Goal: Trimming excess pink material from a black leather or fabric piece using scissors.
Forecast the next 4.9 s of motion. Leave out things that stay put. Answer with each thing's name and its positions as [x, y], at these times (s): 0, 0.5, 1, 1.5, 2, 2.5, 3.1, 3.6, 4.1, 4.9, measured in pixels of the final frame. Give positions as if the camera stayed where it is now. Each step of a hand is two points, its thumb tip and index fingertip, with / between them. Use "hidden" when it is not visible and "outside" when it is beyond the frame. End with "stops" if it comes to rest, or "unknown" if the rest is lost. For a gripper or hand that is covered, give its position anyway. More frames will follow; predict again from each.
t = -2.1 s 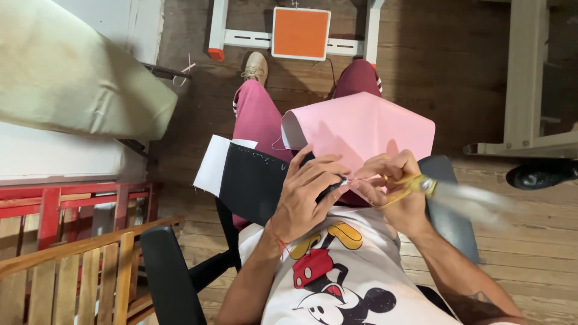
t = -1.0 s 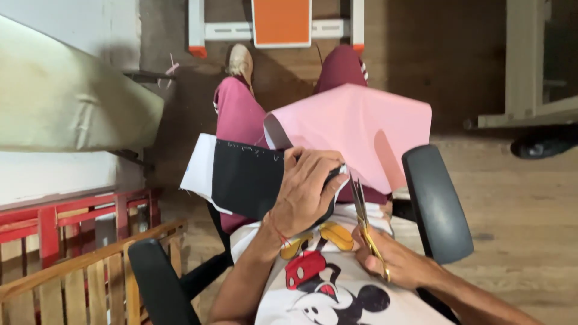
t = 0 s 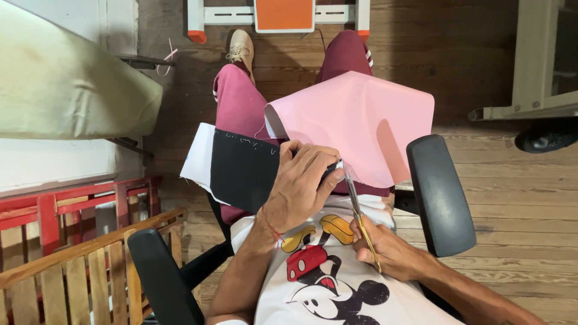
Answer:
gold-handled scissors: [358, 215] [357, 215] [358, 216] [358, 215] [358, 214] [455, 208] [439, 144] [489, 141] [376, 232] [452, 228]
joined black and pink leather piece: [316, 138] [313, 139] [312, 139] [312, 139] [312, 138] [315, 142] [316, 135] [301, 149] [297, 142] [305, 145]
left hand: [344, 172]/[337, 166] [342, 172]/[335, 165] [342, 171]/[334, 166] [342, 171]/[335, 165] [344, 173]/[336, 167] [356, 186]/[350, 181] [344, 187]/[329, 183] [330, 185]/[323, 179] [339, 182]/[335, 174] [349, 196]/[345, 188]
right hand: [364, 252]/[358, 240] [364, 252]/[356, 239] [363, 253]/[356, 239] [365, 252]/[359, 239] [365, 250]/[359, 238] [379, 239]/[406, 191] [355, 179]/[398, 153] [417, 186]/[428, 171] [387, 271]/[371, 255] [378, 259]/[393, 228]

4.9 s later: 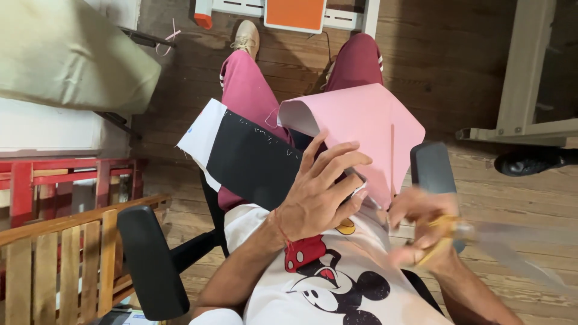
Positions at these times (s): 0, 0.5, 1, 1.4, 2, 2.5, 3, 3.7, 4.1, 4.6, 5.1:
gold-handled scissors: [462, 231] [467, 176] [472, 152] [484, 195] [374, 226] [399, 199] [480, 194] [459, 140] [537, 142] [380, 235] [373, 227]
joined black and pink leather piece: [325, 137] [327, 135] [334, 143] [322, 137] [340, 133] [338, 141] [340, 134] [335, 143] [341, 135] [353, 136] [353, 137]
left hand: [365, 191]/[360, 184] [349, 187]/[340, 184] [349, 222]/[343, 219] [350, 183]/[348, 175] [371, 189]/[360, 189] [379, 201]/[370, 197] [364, 189]/[355, 187] [364, 208]/[354, 201] [362, 176]/[360, 166] [376, 182]/[369, 169] [374, 184]/[368, 172]
right hand: [387, 256]/[402, 228] [379, 181]/[417, 166] [382, 195]/[418, 166] [474, 228]/[435, 217] [383, 270]/[366, 253] [395, 243]/[382, 225] [390, 187]/[431, 179] [382, 198]/[412, 161] [475, 190]/[476, 172] [386, 271]/[371, 255] [378, 262]/[367, 248]

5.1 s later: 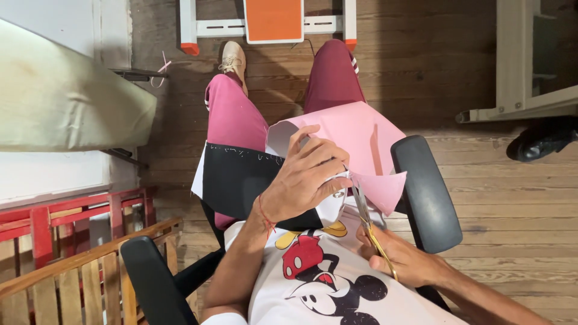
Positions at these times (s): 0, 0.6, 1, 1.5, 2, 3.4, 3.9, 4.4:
gold-handled scissors: [367, 224] [365, 219] [361, 214] [424, 190] [404, 160] [413, 142] [326, 228] [288, 236]
joined black and pink leather piece: [325, 140] [323, 140] [325, 140] [315, 143] [328, 151] [373, 176] [351, 140] [314, 145]
left hand: [352, 184]/[345, 172] [351, 182]/[344, 172] [352, 184]/[345, 174] [358, 189]/[352, 178] [327, 192]/[315, 172] [328, 166]/[316, 164] [322, 153]/[327, 144] [302, 164]/[309, 153]
right hand: [374, 259]/[365, 246] [363, 253]/[362, 240] [360, 244]/[359, 238] [359, 198]/[403, 180] [322, 188]/[361, 168] [367, 169]/[386, 165] [316, 264]/[304, 253] [286, 261]/[267, 260]

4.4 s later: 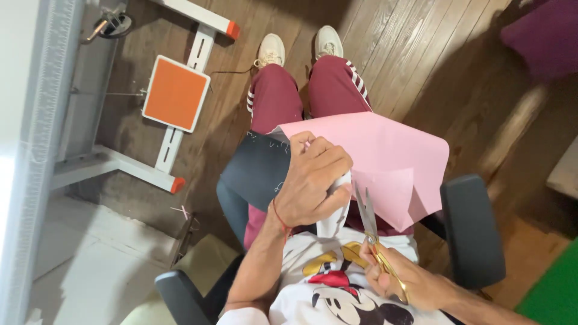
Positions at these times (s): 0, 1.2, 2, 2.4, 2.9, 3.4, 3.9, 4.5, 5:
gold-handled scissors: [373, 241] [368, 244] [468, 189] [451, 156] [379, 249] [373, 239] [373, 235] [467, 219] [503, 173]
joined black and pink leather piece: [348, 162] [361, 162] [351, 158] [330, 164] [328, 159] [322, 158] [321, 156] [322, 161] [378, 163]
left hand: [347, 188]/[348, 174] [356, 195]/[358, 182] [350, 196]/[343, 200] [356, 194]/[349, 195] [353, 182]/[345, 181] [351, 181]/[344, 181] [348, 178]/[342, 180] [360, 193]/[354, 190] [398, 226]/[378, 208]
right hand: [385, 275]/[366, 266] [374, 277]/[359, 270] [386, 207]/[429, 190] [401, 182]/[422, 171] [379, 284]/[381, 278] [374, 273]/[372, 265] [371, 270]/[370, 259] [380, 215]/[413, 196] [408, 221]/[444, 187]

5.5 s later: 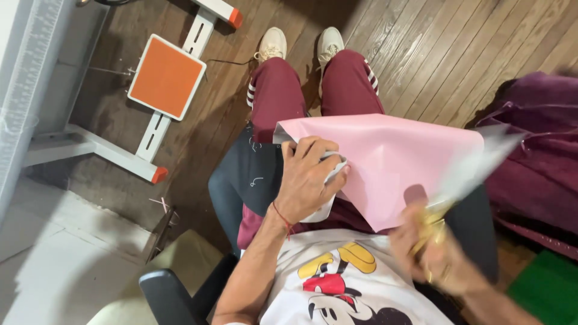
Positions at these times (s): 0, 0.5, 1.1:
gold-handled scissors: [433, 215] [358, 222] [359, 214]
left hand: [347, 170]/[340, 165] [335, 176]/[336, 167] [341, 182]/[338, 177]
right hand: [415, 263]/[399, 228] [360, 256]/[354, 249] [354, 241]/[348, 229]

